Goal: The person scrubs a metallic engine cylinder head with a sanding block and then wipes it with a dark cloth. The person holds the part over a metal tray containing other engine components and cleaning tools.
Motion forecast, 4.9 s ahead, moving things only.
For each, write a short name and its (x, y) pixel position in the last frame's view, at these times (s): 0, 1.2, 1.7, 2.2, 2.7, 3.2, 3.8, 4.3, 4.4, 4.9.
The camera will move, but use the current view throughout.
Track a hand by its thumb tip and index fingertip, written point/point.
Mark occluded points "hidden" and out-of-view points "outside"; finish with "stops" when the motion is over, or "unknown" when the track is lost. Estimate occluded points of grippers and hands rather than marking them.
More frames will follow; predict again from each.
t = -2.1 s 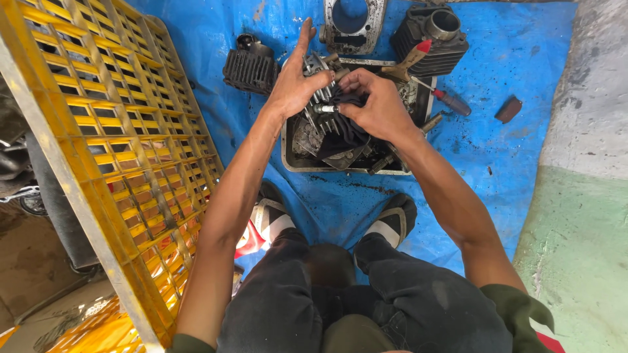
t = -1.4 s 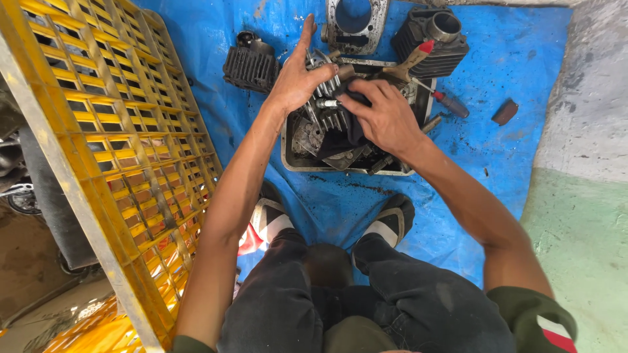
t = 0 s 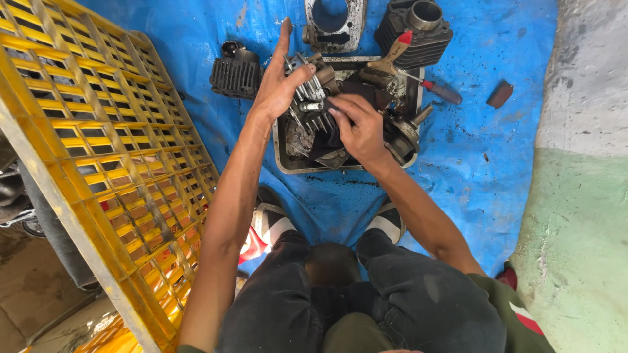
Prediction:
dark cloth: (341, 120) (335, 115) (333, 115) (334, 122) (335, 120) (339, 122) (351, 111) (355, 107) stops
right hand: (332, 111)/(330, 101) (324, 89)/(327, 84) (324, 89)/(326, 82) (328, 100)/(329, 93) (326, 99)/(328, 89) (334, 115)/(336, 107) (337, 125)/(336, 115) stops

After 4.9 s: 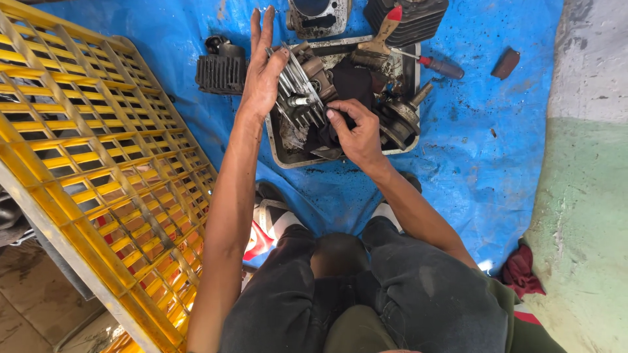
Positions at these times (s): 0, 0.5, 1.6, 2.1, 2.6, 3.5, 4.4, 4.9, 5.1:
dark cloth: (345, 96) (340, 104) (327, 121) (322, 125) (323, 126) (327, 127) (326, 123) (330, 113) (334, 113)
right hand: (329, 112)/(330, 106) (324, 104)/(324, 99) (325, 106)/(325, 101) (312, 90)/(312, 81) (326, 115)/(324, 104) (326, 115)/(326, 97) (322, 103)/(324, 100) (318, 100)/(322, 99) (320, 106)/(323, 105)

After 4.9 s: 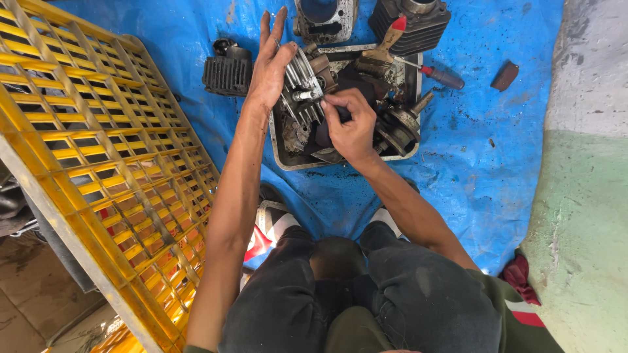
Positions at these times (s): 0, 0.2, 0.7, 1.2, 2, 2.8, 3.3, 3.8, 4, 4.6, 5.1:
finned metal cylinder head: (303, 90) (303, 90) (303, 89) (300, 74) stops
left hand: (292, 49)/(281, 10) (290, 46)/(279, 9) (290, 47)/(279, 9) (314, 68)/(285, 32) (303, 53)/(283, 27) (296, 54)/(283, 32) stops
right hand: (325, 101)/(329, 100) (326, 107)/(330, 106) (324, 105)/(330, 106) (331, 99)/(326, 83) (327, 81)/(324, 70) (327, 81)/(325, 74) (321, 74)/(324, 65) (323, 93)/(320, 77) (330, 92)/(326, 78) (330, 98)/(326, 91) (328, 84)/(323, 75)

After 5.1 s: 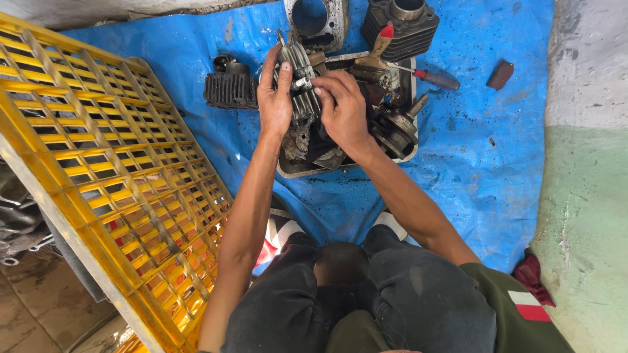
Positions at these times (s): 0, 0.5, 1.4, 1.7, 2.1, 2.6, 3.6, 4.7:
left hand: (287, 65)/(278, 46) (286, 64)/(276, 43) (288, 65)/(278, 45) (290, 66)/(280, 46) (290, 66)/(281, 46) (288, 65)/(282, 46) (274, 66)/(282, 47) (275, 67)/(283, 48)
right hand: (322, 92)/(317, 84) (325, 104)/(319, 96) (329, 89)/(329, 76) (325, 112)/(323, 103) (326, 110)/(323, 102) (334, 106)/(334, 93) (326, 111)/(324, 105) (329, 123)/(331, 112)

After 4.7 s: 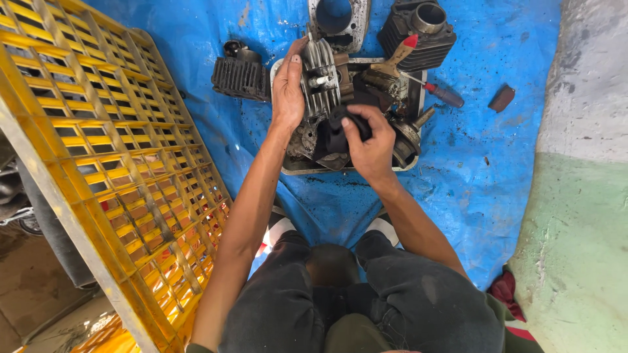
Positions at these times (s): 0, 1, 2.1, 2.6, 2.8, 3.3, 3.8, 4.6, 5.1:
right hand: (345, 121)/(348, 111) (333, 91)/(335, 84) (342, 129)/(342, 120) (323, 116)/(333, 95) (331, 110)/(333, 100) (328, 107)/(335, 98) (333, 99)/(340, 86) (333, 107)/(334, 95) (333, 97)/(333, 85)

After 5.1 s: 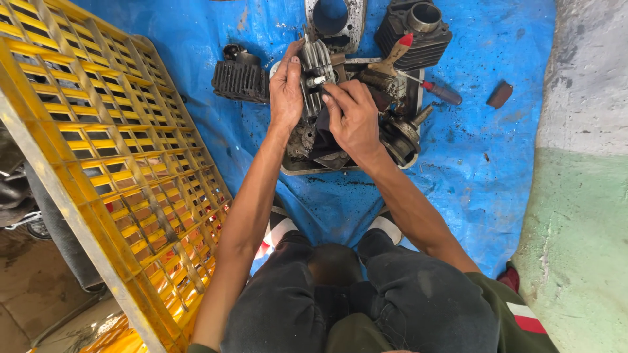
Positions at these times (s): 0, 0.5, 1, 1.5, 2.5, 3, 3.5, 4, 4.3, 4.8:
left hand: (294, 59)/(299, 42) (294, 58)/(299, 41) (294, 57)/(299, 41) (294, 57)/(299, 41) (287, 64)/(280, 48) (304, 67)/(296, 47) (307, 69)/(296, 48) (310, 66)/(304, 47) (311, 70)/(303, 49) (322, 91)/(308, 48)
right hand: (326, 98)/(326, 85) (331, 103)/(330, 91) (331, 112)/(331, 101) (331, 110)/(332, 100) (336, 104)/(337, 89) (338, 101)/(341, 89) (340, 113)/(346, 101) (333, 100)/(337, 91) (335, 99)/(338, 92) (341, 115)/(341, 99)

